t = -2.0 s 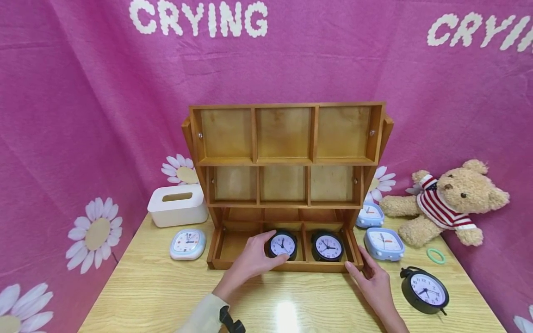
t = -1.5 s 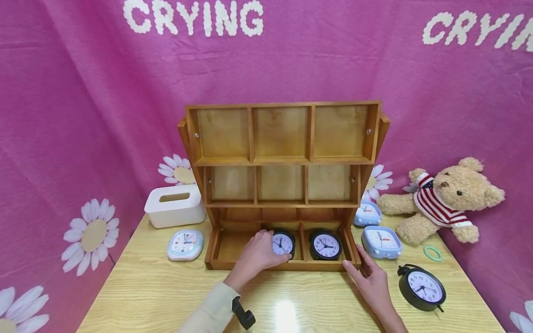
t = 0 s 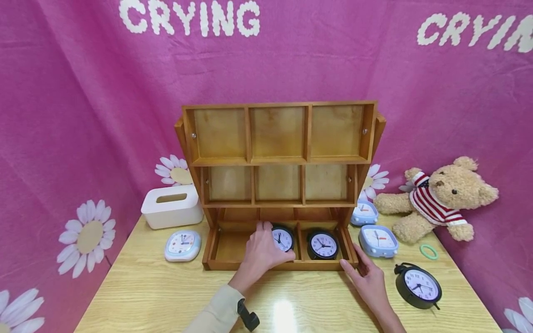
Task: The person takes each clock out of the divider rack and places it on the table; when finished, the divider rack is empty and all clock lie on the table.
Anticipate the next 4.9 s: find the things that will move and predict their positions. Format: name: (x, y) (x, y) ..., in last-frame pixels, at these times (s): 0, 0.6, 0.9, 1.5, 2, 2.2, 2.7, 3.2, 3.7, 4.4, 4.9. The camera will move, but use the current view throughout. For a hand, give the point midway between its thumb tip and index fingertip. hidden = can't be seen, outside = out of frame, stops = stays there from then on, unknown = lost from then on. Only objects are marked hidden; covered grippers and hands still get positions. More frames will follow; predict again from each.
black round alarm clock: (281, 240) (281, 237) (275, 238) (260, 244) (242, 244) (232, 246) (206, 247) (166, 245) (141, 247) stops
left hand: (285, 237) (286, 235) (279, 235) (266, 241) (249, 240) (240, 242) (214, 243) (175, 241) (151, 242) stops

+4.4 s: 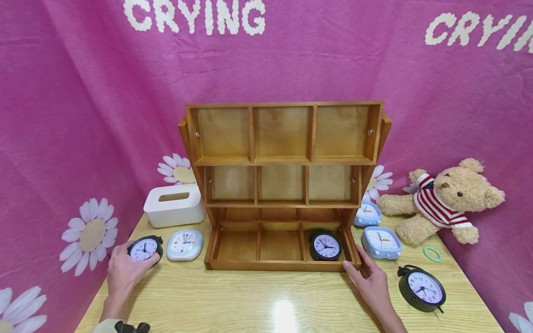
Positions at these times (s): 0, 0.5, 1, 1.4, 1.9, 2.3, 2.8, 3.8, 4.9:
left hand: (154, 245) (150, 244) (154, 234) (177, 232) (201, 235) (229, 235) (261, 237) (324, 241) (330, 248)

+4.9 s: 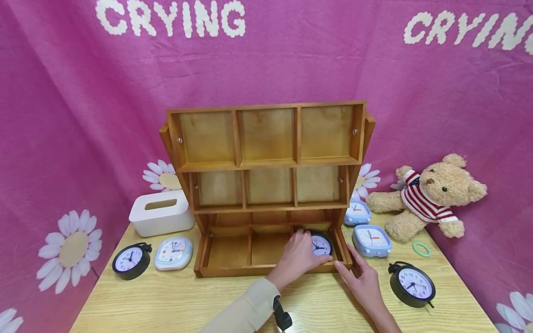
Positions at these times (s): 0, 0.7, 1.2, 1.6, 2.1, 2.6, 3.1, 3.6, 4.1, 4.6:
black round alarm clock: (317, 245) (318, 245) (320, 242) (320, 238) (312, 238) (295, 245) (269, 250) (241, 264) (200, 267) (155, 294)
left hand: (321, 249) (322, 250) (324, 241) (323, 237) (314, 237) (299, 243) (274, 248) (248, 259) (208, 262) (163, 287)

